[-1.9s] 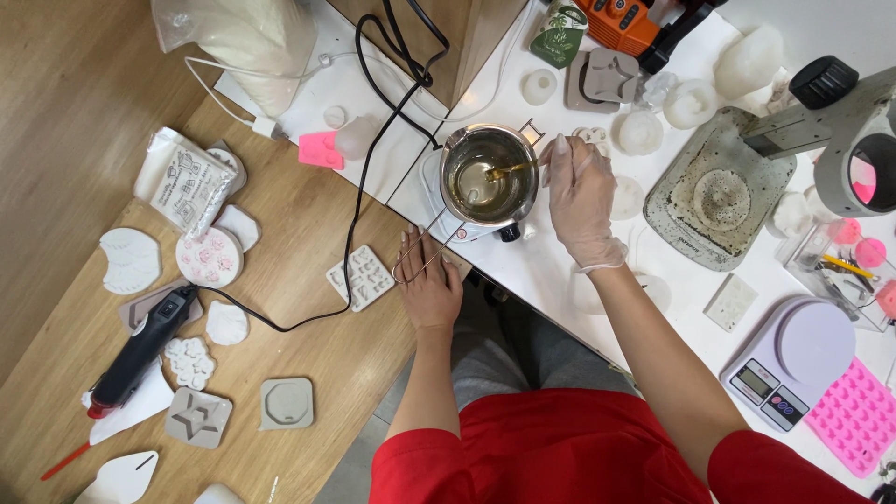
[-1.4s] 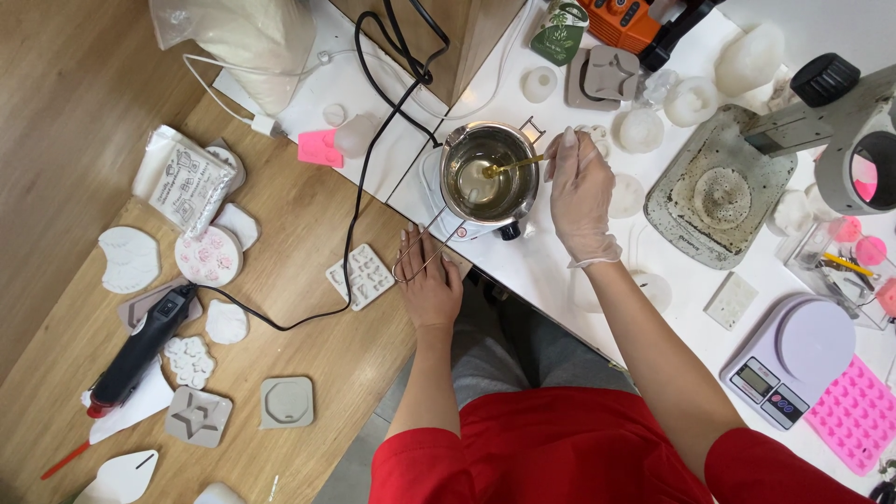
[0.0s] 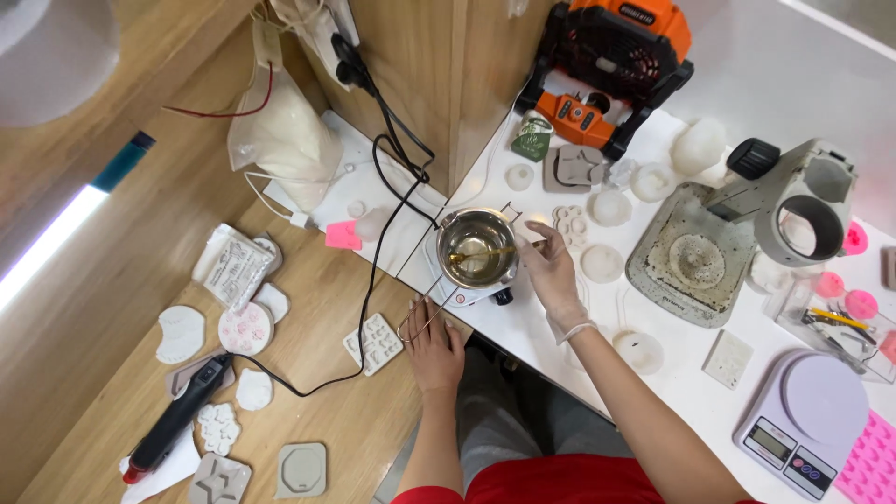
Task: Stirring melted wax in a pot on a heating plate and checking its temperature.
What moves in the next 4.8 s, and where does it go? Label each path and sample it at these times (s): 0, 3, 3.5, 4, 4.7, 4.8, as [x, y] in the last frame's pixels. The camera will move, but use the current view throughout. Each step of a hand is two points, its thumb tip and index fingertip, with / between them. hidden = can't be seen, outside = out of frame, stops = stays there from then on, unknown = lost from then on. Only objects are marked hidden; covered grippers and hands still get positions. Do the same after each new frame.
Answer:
right hand: [517, 242]/[527, 227] [514, 234]/[517, 233] [500, 229]/[493, 234] [493, 248]/[490, 246] stops

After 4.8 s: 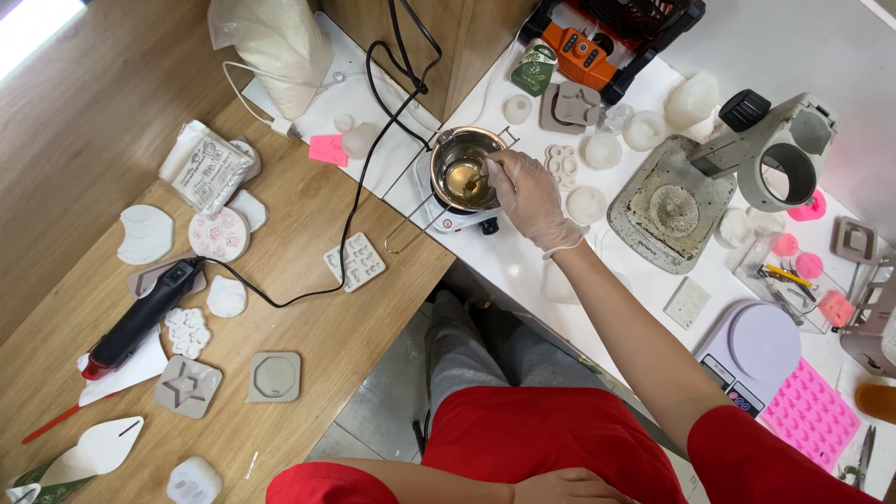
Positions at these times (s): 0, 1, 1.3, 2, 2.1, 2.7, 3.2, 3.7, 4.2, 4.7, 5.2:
small gold stirring spoon: [479, 178] [480, 173] [481, 172] [493, 158] stops
left hand: outside [398, 303]/[385, 279] [401, 302]/[390, 279] [396, 301]/[384, 278] [395, 303]/[384, 280] [406, 305]/[400, 283] [422, 294]/[424, 275] [438, 298]/[430, 260] stops
right hand: [491, 167]/[489, 167] [497, 156]/[492, 163] [486, 151]/[485, 158] [509, 138]/[500, 150] [510, 140]/[501, 152] [509, 138]/[501, 150] [505, 141]/[500, 153] [502, 142]/[497, 153] [509, 139]/[500, 151] stops

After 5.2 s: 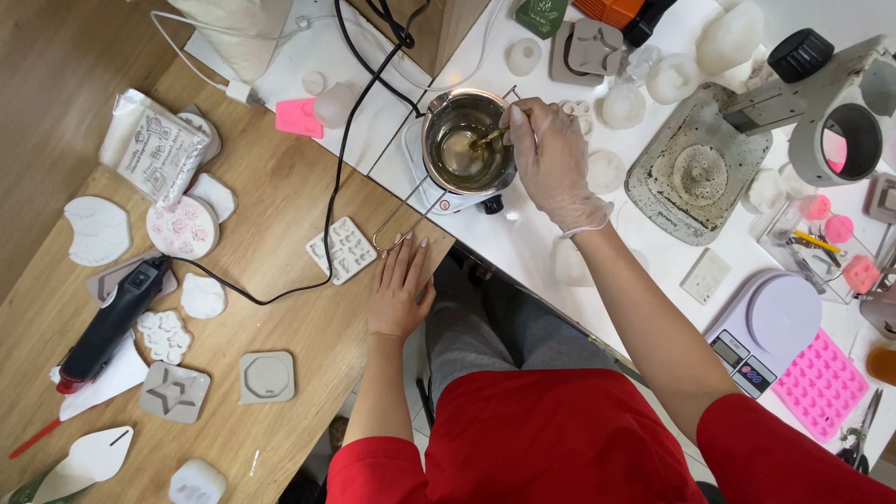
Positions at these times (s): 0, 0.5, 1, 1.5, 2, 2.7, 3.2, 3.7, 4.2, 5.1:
right hand: [516, 110]/[504, 124] [517, 117]/[506, 129] [522, 113]/[509, 128] [517, 117]/[506, 132] [519, 118]/[506, 133] [529, 123]/[515, 137] [511, 126]/[502, 136] [504, 129]/[497, 140] [505, 122]/[489, 132] [511, 125]/[494, 138]

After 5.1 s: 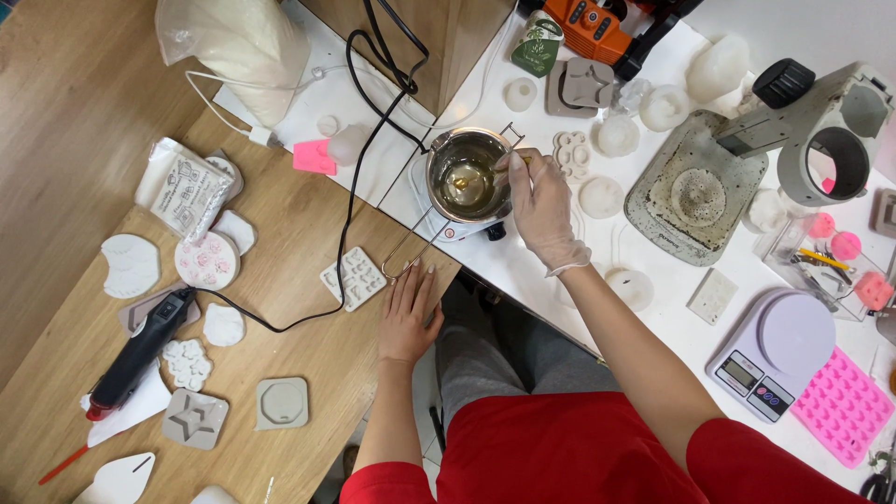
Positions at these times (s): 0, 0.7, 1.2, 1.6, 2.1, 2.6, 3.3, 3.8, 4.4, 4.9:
small gold stirring spoon: [487, 175] [489, 173] [495, 165] [501, 165] [507, 169] [501, 166] [490, 166] [494, 165] [499, 180] [492, 166]
right hand: [515, 157]/[500, 169] [525, 155]/[510, 165] [527, 149]/[510, 161] [536, 149]/[518, 162] [538, 150]/[520, 165] [531, 149]/[518, 161] [516, 152]/[501, 165] [521, 154]/[505, 166] [531, 158]/[514, 172] [529, 150]/[507, 162]

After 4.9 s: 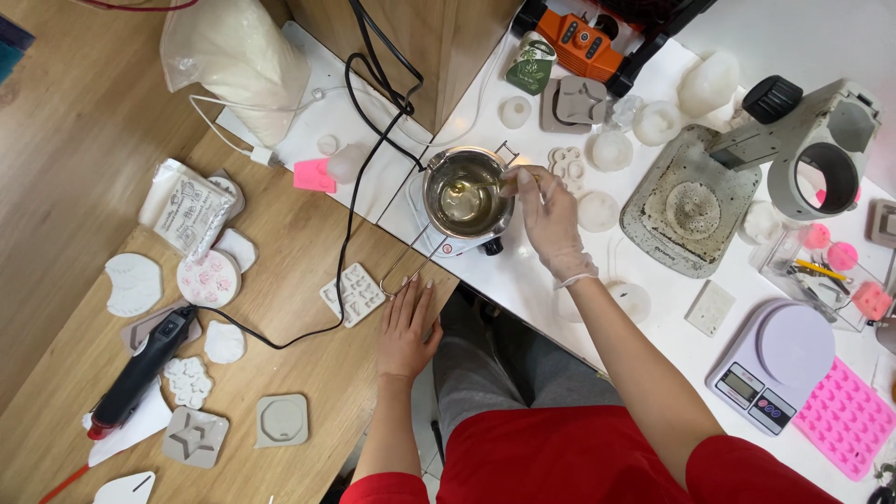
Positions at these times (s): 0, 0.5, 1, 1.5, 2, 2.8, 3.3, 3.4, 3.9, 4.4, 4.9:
small gold stirring spoon: [489, 185] [487, 197] [484, 176] [507, 185] [491, 194] [490, 192] [489, 188] [490, 199] [486, 194] [492, 193] [496, 190]

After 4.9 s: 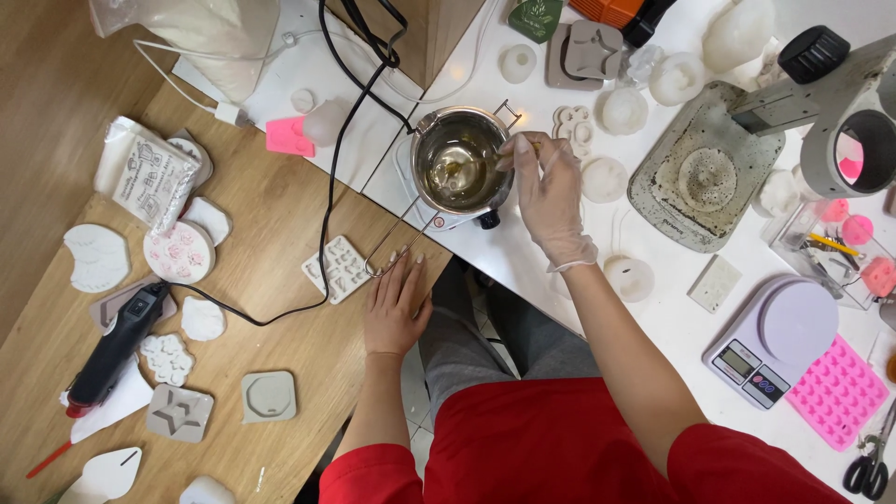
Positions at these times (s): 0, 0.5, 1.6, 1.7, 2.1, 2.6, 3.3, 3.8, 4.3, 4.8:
right hand: [523, 137]/[503, 154] [520, 146]/[505, 165] [533, 137]/[512, 155] [532, 137]/[511, 154] [538, 130]/[516, 147] [543, 131]/[518, 146] [532, 128]/[510, 144] [535, 127]/[515, 143] [519, 129]/[506, 149] [532, 128]/[511, 146]

